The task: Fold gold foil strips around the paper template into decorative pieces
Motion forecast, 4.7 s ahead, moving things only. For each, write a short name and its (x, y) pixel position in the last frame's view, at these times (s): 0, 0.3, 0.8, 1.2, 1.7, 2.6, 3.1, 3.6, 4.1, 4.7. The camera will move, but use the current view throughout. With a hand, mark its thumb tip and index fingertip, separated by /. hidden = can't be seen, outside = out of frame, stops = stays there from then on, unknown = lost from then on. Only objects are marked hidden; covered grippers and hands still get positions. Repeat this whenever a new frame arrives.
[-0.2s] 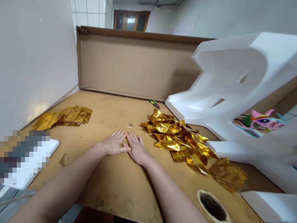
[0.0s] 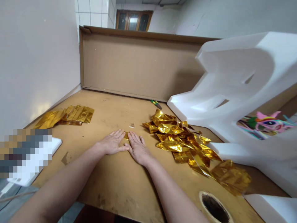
left hand: (129, 147)/(125, 134) (128, 147)/(125, 134) (128, 146)/(125, 134) (125, 146)/(122, 133) (131, 150)/(128, 135) (117, 138)/(118, 137) (127, 146)/(128, 139) (131, 143)/(130, 134) (127, 147)/(124, 134) unknown
right hand: (125, 142)/(128, 133) (128, 143)/(132, 134) (125, 141)/(126, 132) (128, 143)/(131, 134) (129, 143)/(132, 134) (138, 146)/(136, 139) (131, 142)/(131, 134) (125, 144)/(128, 134) (124, 144)/(128, 134) (122, 145)/(123, 134)

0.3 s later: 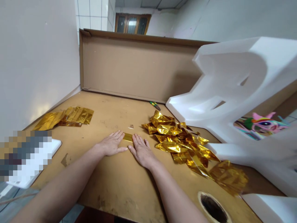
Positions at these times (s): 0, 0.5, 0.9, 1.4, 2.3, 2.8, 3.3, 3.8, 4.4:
left hand: (128, 148)/(124, 135) (127, 147)/(125, 135) (124, 147)/(121, 134) (130, 151)/(127, 136) (116, 139)/(117, 138) (126, 147)/(128, 140) (130, 144)/(129, 135) (126, 148)/(123, 135) unknown
right hand: (128, 144)/(132, 135) (124, 142)/(125, 133) (128, 144)/(131, 135) (129, 144)/(131, 135) (137, 147)/(135, 140) (130, 143)/(130, 135) (124, 145)/(128, 135) (123, 145)/(127, 135) (121, 146)/(122, 135)

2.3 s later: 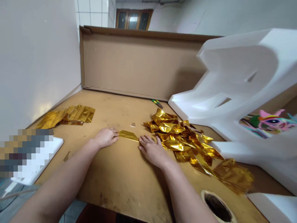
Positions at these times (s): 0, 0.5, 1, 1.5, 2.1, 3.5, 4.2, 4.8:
left hand: (118, 138)/(119, 137) (128, 145)/(130, 139) (132, 142)/(131, 133) (129, 146)/(125, 133) unknown
right hand: (140, 145)/(137, 138) (133, 141)/(133, 133) (127, 144)/(130, 133) (126, 143)/(129, 133) (123, 144)/(124, 133) (122, 143)/(123, 133) (138, 144)/(136, 139) (135, 141)/(134, 141)

